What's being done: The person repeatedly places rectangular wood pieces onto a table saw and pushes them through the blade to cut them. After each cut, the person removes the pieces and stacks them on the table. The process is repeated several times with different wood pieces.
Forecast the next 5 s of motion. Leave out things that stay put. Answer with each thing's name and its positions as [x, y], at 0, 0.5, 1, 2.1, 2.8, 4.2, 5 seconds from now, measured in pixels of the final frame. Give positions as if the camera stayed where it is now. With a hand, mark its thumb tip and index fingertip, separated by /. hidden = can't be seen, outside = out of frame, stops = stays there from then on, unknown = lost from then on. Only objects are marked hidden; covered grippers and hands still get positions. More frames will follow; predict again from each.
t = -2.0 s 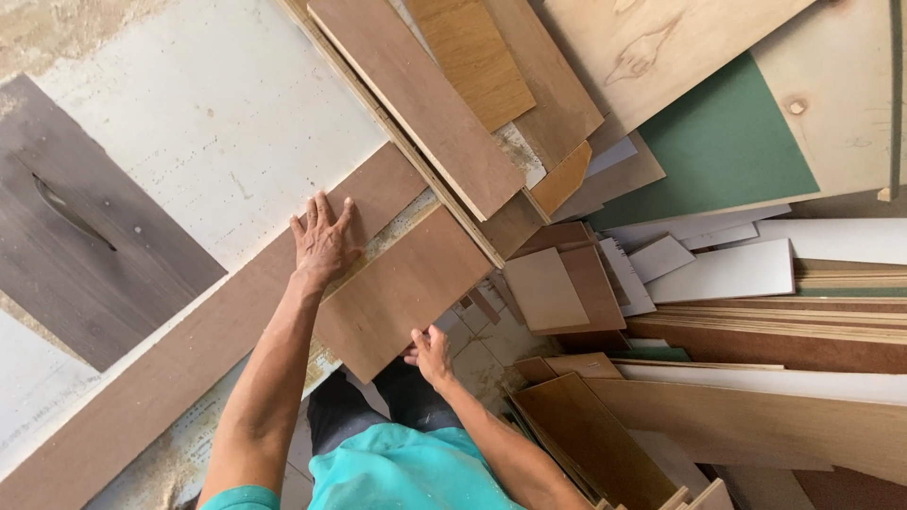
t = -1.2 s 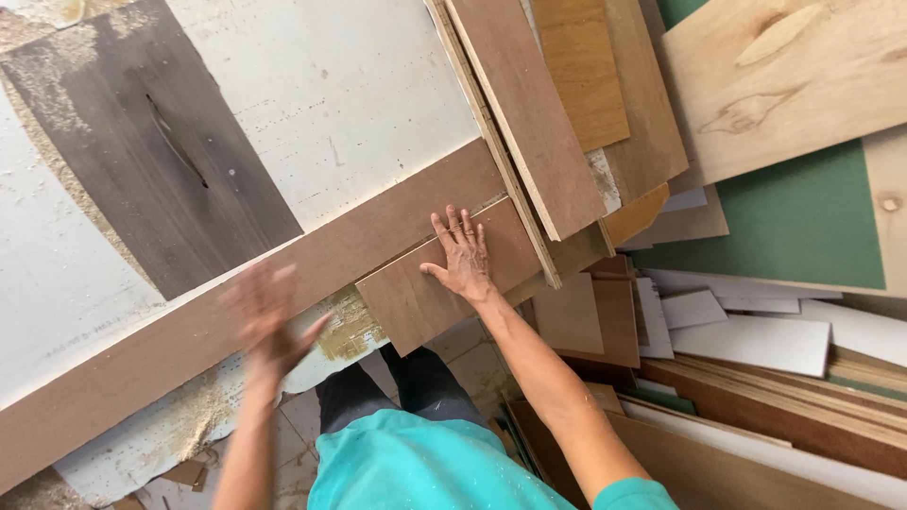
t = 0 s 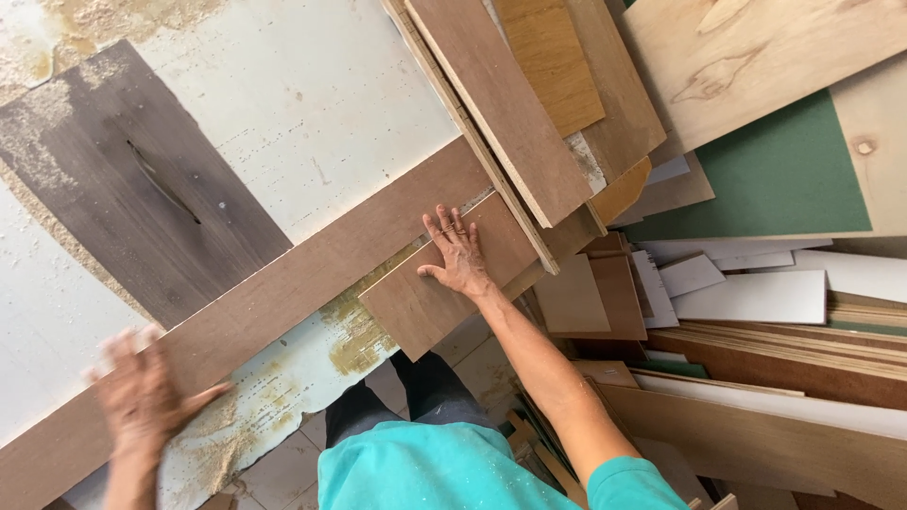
long plywood strip: [234, 326] [267, 306] [272, 286] [273, 256] [253, 245] [166, 201] [150, 195]
wide rectangular plywood block: [448, 276] [455, 272] [453, 257] [438, 243] [426, 232] [396, 175] [387, 160]
left hand: [231, 392]/[152, 327] [399, 251]/[384, 220] [386, 241]/[378, 211] [416, 199]/[363, 165] [420, 193]/[350, 150] [384, 136]/[306, 85] [375, 121]/[292, 65]
right hand: [417, 272]/[426, 215] [449, 354]/[448, 294] [439, 318]/[438, 274] [430, 305]/[426, 262] [423, 295]/[418, 251] [386, 241]/[381, 194] [378, 228]/[372, 176]

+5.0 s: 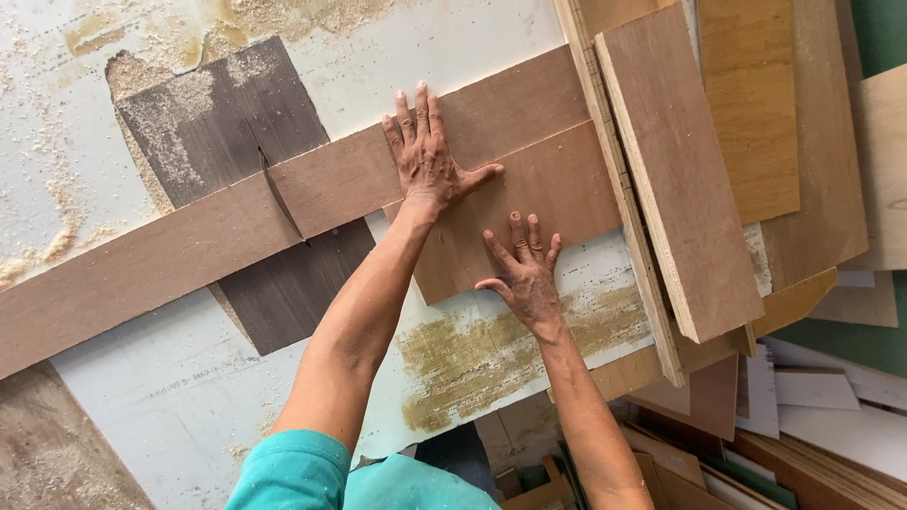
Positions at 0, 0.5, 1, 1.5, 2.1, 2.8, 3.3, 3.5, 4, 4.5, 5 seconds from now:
long plywood strip: [255, 220] outside outside outside outside outside outside outside outside outside [152, 395]
wide rectangular plywood block: [506, 211] [494, 176] [469, 117] [461, 101] [461, 101] [461, 101] [475, 117] [488, 184] [500, 322] [501, 343] [528, 392]
short plywood plank: hidden [412, 103] [372, 33] [432, 60] [674, 177] [691, 184] stops
left hand: [506, 169]/[431, 91] [491, 129]/[415, 48] [455, 57]/outside [466, 76]/[502, 67] [477, 430]/[498, 394] outside outside outside outside outside [324, 500]/[333, 480]
right hand: [476, 285]/[487, 232] [463, 252]/[474, 196] [434, 197]/[444, 132] [584, 182]/[694, 147] [738, 317]/[789, 339] [396, 199]/[408, 148] [369, 121]/[384, 71] [386, 185]/[401, 137] [413, 335]/[419, 292] [454, 415]/[500, 431] [503, 479]/[510, 456]

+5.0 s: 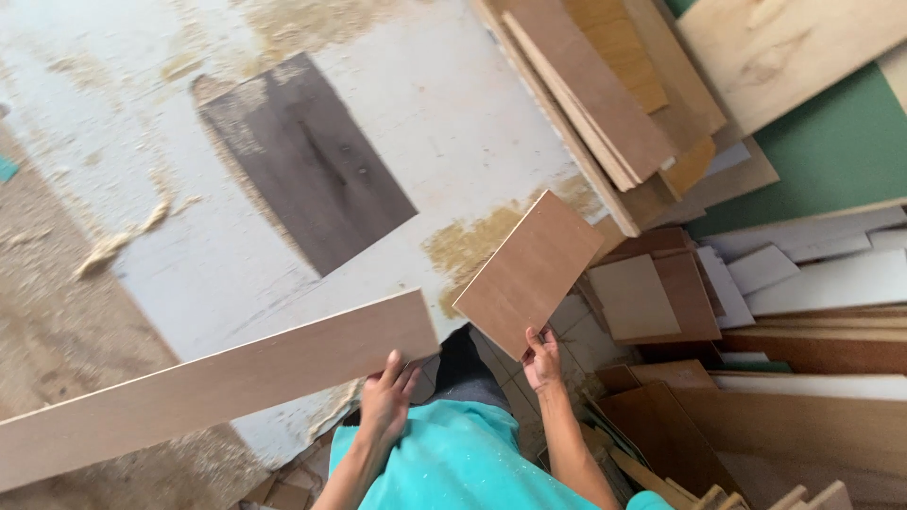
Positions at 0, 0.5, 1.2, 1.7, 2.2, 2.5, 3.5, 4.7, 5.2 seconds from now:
long plywood strip: [213, 385] [323, 281] [341, 251] [347, 247] [361, 232] [360, 233] [329, 216] [308, 175] [301, 162]
wide rectangular plywood block: [529, 275] [551, 275] [520, 247] [519, 212] [508, 199] [509, 195] [496, 178] [477, 147] [471, 135]
left hand: [395, 356]/[398, 352] [512, 197]/[514, 205] [504, 172]/[502, 155] [497, 162]/[499, 141] [511, 152]/[496, 128] [515, 161]/[497, 128] [496, 137]/[483, 106] [477, 108]/[463, 76] [468, 94]/[454, 60]
right hand: [529, 328]/[530, 320] [547, 324]/[551, 321] [538, 274]/[544, 278] [530, 235]/[536, 240] [528, 223]/[547, 233] [517, 235]/[516, 194] [503, 221]/[498, 178] [483, 193]/[479, 148] [476, 182]/[472, 134]

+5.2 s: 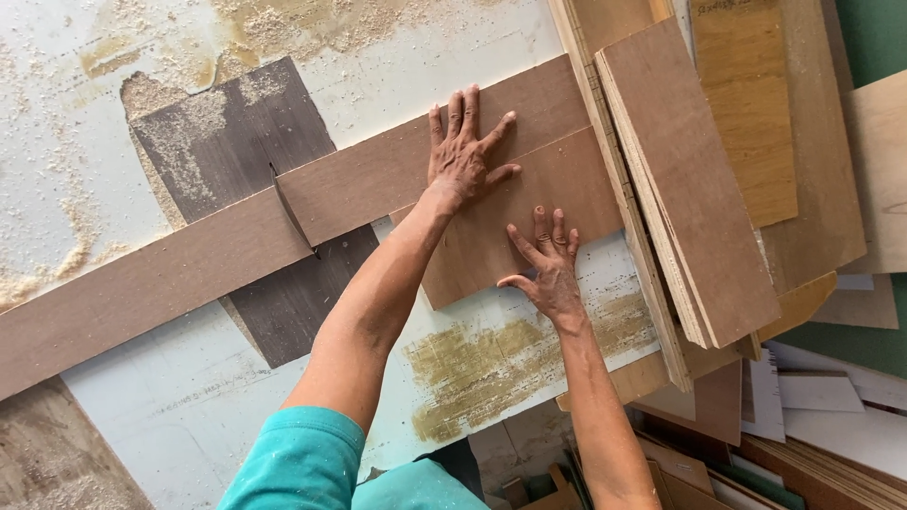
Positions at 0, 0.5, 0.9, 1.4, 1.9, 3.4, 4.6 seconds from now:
long plywood strip: [262, 231] [214, 265] stops
wide rectangular plywood block: [510, 217] [482, 169] [445, 113] [436, 89] stops
short plywood plank: hidden [407, 95] [382, 14] outside [602, 296] [679, 196] hidden
stack of plywood planks: [680, 188] [680, 188] [680, 188] [680, 188] [680, 188] [673, 205] [624, 343]
left hand: [520, 168]/[513, 111] [501, 115]/[491, 53] [472, 43]/outside [454, 35]/[489, 9] [627, 409]/[633, 373] [681, 298]/[667, 291] [689, 484]/[647, 408]
right hand: [500, 282]/[510, 226] [477, 238]/[487, 177] [443, 182]/[452, 112] [522, 124]/[536, 90] [638, 422]/[646, 388] [723, 279]/[722, 267] [687, 427]/[668, 408]

